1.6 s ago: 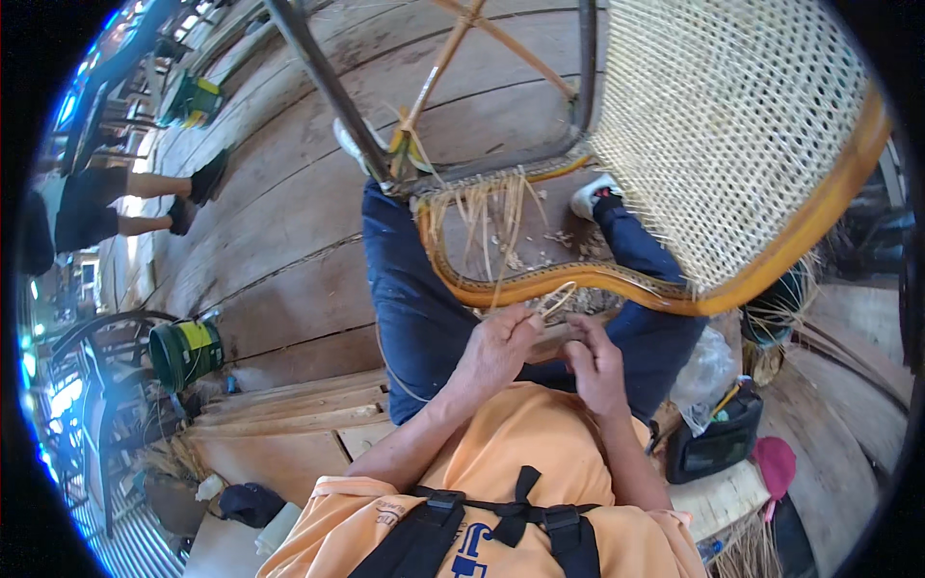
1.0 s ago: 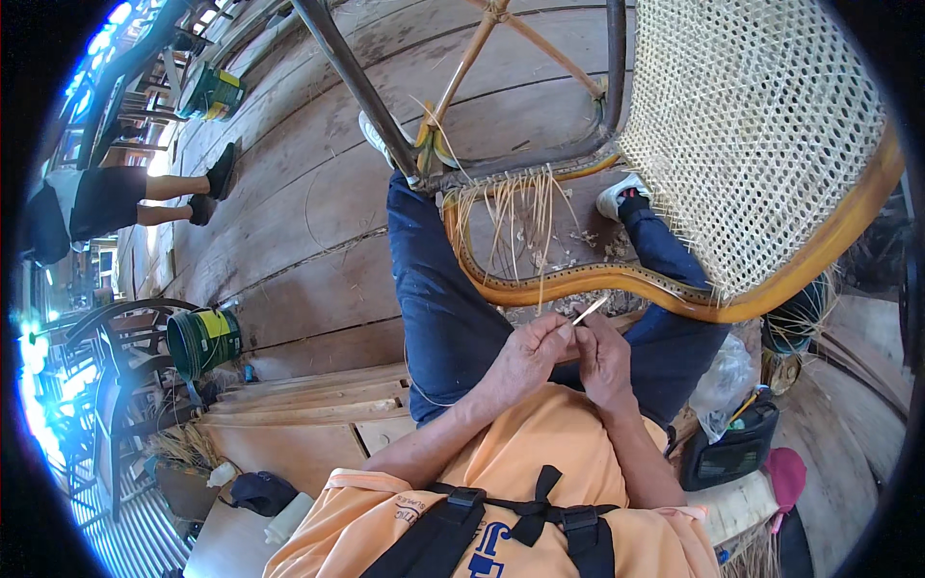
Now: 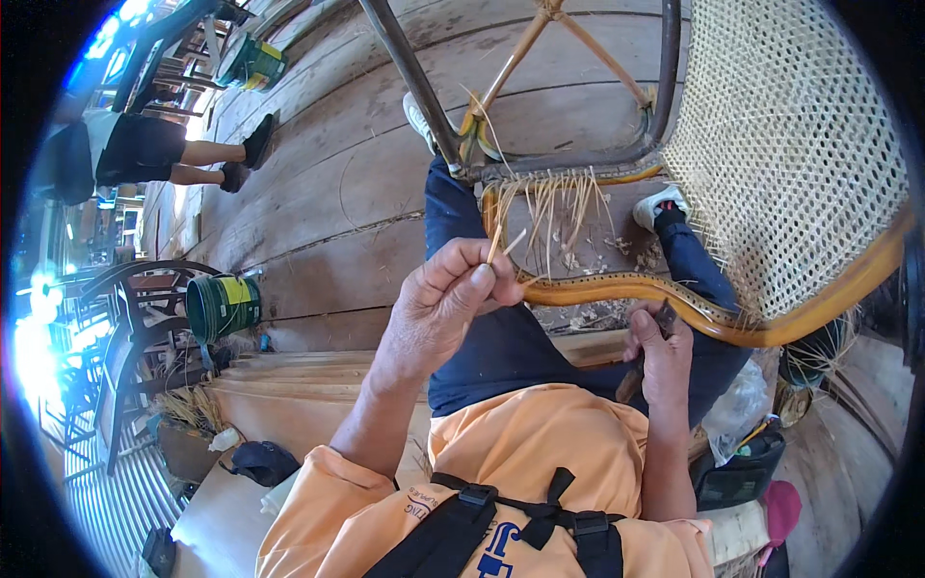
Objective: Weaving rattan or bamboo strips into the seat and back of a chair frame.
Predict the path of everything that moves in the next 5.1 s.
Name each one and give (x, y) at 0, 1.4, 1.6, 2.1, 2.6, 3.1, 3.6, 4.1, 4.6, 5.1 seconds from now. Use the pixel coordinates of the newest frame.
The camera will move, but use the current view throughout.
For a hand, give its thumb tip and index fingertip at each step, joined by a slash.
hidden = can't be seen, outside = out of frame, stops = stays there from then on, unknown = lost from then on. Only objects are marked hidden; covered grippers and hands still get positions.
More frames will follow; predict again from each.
thin pale rattan strip: (496, 253) (477, 245) (449, 258) (548, 265) (491, 276) (485, 335) (672, 390) (670, 380) (626, 385) (617, 387)
knife with dark wrapped handle: (646, 351) (636, 286) (704, 279) (576, 304) (800, 332) (852, 488) (757, 432) (663, 466) (656, 449) (628, 435)
left hand: (486, 271)/(503, 270) (326, 266)/(333, 255) (264, 295)/(266, 286) (290, 276)/(293, 254) (348, 285)/(352, 282) (593, 377)/(595, 370) (625, 386)/(612, 379) (655, 386)/(645, 393) (604, 396)/(595, 398) (604, 390)/(597, 387)
right hand: (644, 310)/(633, 317) (683, 221)/(668, 220) (758, 224)/(746, 227) (564, 250)/(564, 248) (872, 295)/(859, 301) unknown

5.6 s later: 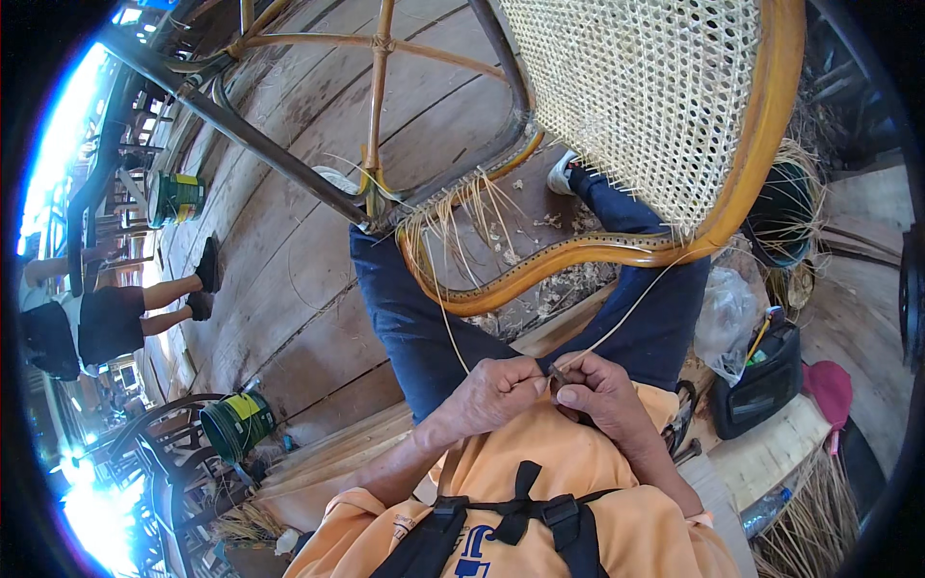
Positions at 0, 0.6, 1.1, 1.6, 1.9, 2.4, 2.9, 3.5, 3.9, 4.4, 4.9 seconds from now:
thin pale rattan strip: (556, 374) (496, 383) (562, 364) (514, 384) (491, 392) (572, 354) (532, 375) (592, 346) (562, 363) (564, 355) (591, 357)
knife with dark wrapped handle: (569, 393) (610, 391) (581, 399) (608, 393) (629, 380) (599, 399) (637, 380) (605, 398) (619, 382) (608, 385) (658, 376)
left hand: (539, 384)/(531, 394) (387, 407)/(385, 411) (548, 374)/(535, 385) (444, 419)/(420, 437) (378, 432)/(366, 446) (557, 365)/(555, 359) (425, 417)/(423, 415) (573, 360)/(570, 354) (462, 414)/(460, 410) (537, 355)/(541, 340) (470, 408)/(467, 403)
right hand: (562, 391)/(559, 374) (598, 363)/(593, 349) (570, 373)/(568, 363) (598, 362)/(587, 352) (620, 347)/(613, 341) (585, 361)/(581, 356) (629, 343)/(622, 339) (594, 358)/(592, 355) (608, 350)/(601, 345) (602, 348)/(598, 341) (652, 335)/(644, 332)

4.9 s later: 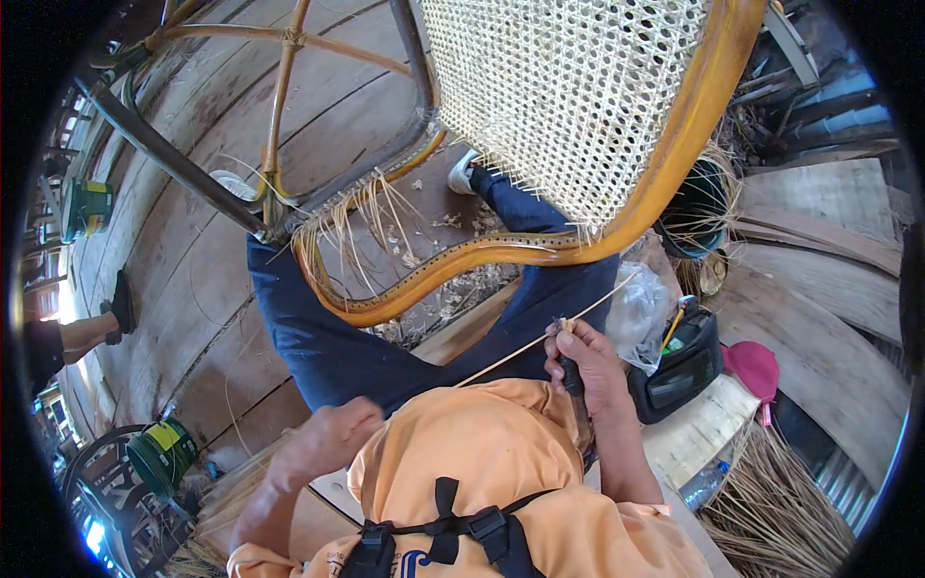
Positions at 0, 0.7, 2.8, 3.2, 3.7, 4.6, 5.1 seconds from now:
thin pale rattan strip: (499, 363) (481, 344) (406, 304) (381, 332) (351, 331) (456, 344) (510, 333)
knife with dark wrapped handle: (572, 376) (522, 385) (523, 266) (462, 344) (425, 342) (613, 310) (687, 330)
left hand: (381, 426)/(377, 420) (470, 362)/(469, 358) (377, 341)/(385, 341) (372, 349)/(383, 346) (354, 354)/(366, 351) (411, 370)/(416, 372) (439, 351)/(435, 352)
right hand: (561, 336)/(553, 332) (501, 344)/(499, 339) (529, 192)/(522, 201) (442, 290)/(421, 307) (404, 300)/(387, 309) (634, 257)/(595, 260) (719, 291)/(689, 281)

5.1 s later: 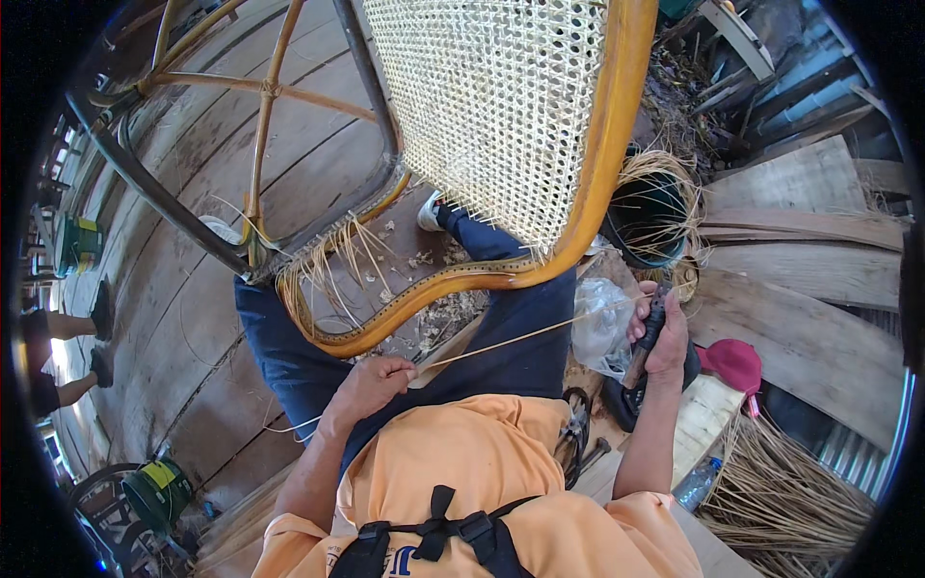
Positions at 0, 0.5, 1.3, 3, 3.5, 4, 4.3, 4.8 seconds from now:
thin pale rattan strip: (477, 351) (475, 365) (478, 363) (200, 379) (213, 342) (218, 395) (231, 382) (234, 373)
knife with dark wrapped handle: (649, 332) (675, 340) hidden (293, 191) (385, 265) hidden hidden hidden
left hand: (414, 373)/(412, 376) (449, 381)/(453, 383) (467, 376)/(467, 381) (136, 505)/(148, 505) (397, 534)/(393, 534) unknown
right hand: (675, 290)/(646, 285) (689, 314)/(676, 320) (494, 353)/(485, 347) (270, 199)/(258, 190) (349, 197)/(352, 202) (335, 324)/(333, 307) (372, 376)/(357, 332) (333, 320)/(332, 310)

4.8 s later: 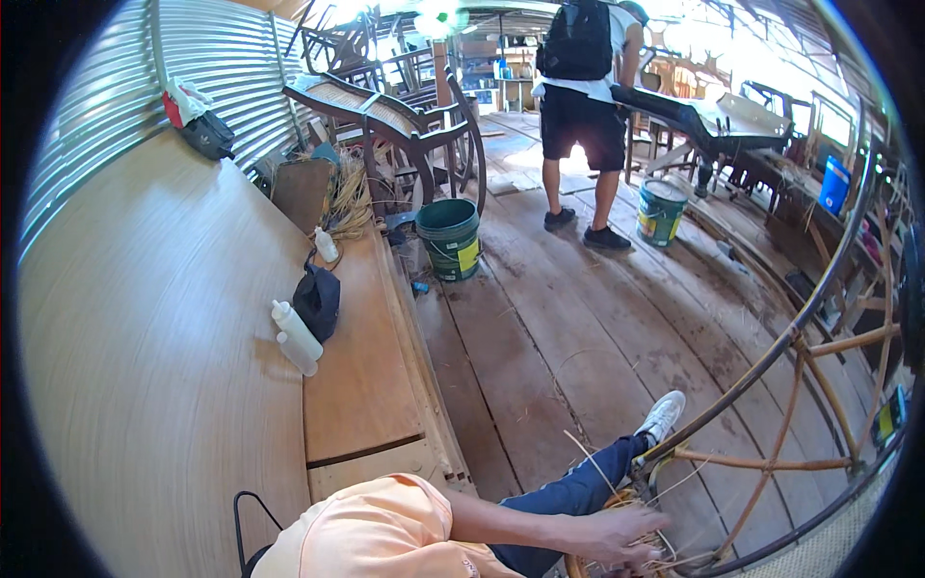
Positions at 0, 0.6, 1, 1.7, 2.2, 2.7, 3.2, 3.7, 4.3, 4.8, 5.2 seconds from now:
thin pale rattan strip: (596, 465) (701, 369) (595, 479) (582, 502) (577, 504) (659, 532) (558, 543) (565, 533) outside outside outside
left hand: (653, 552)/(665, 537) (675, 399)/(683, 383) (635, 562)/(637, 558) outside outside (644, 534)/(640, 537) (631, 573)/(634, 568) (622, 577)/(622, 573) (625, 576)/(617, 576) outside outside
right hand: (625, 567)/(624, 559) outside outside outside outside outside outside outside outside stops

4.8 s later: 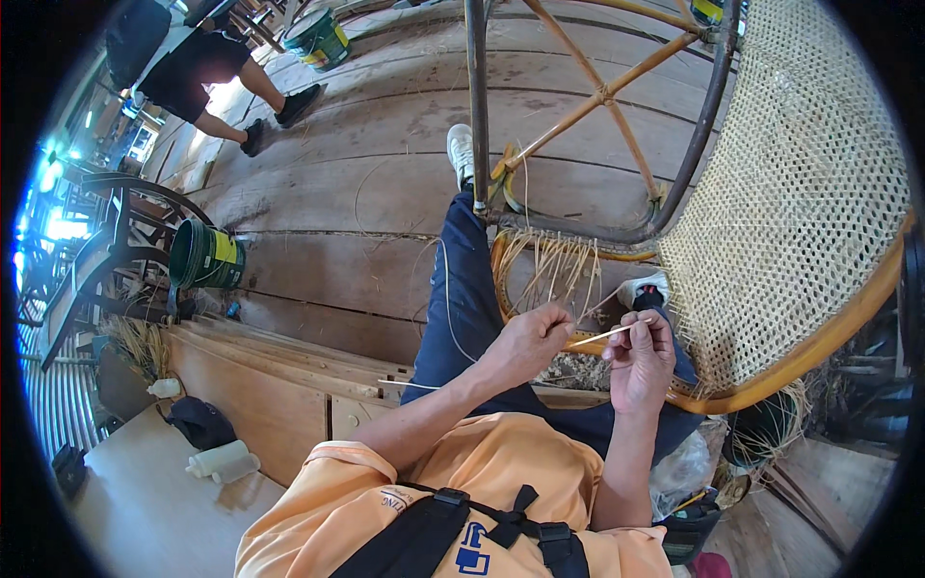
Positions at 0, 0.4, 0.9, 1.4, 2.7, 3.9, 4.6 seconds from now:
thin pale rattan strip: (578, 341) (581, 333) (587, 332) (590, 334) (525, 358) (629, 413) (592, 385)
left hand: (571, 326)/(567, 331) (571, 328)/(567, 331) (573, 332)/(572, 326) (577, 337)/(575, 343) (612, 367)/(611, 366) (686, 447)/(680, 443) (718, 419)/(712, 425)
right hand: (645, 324)/(642, 318) (642, 321)/(642, 320) (637, 320)/(638, 309) (639, 326)/(635, 318) (637, 367)/(632, 363) (725, 432)/(724, 429) (735, 454)/(730, 452)

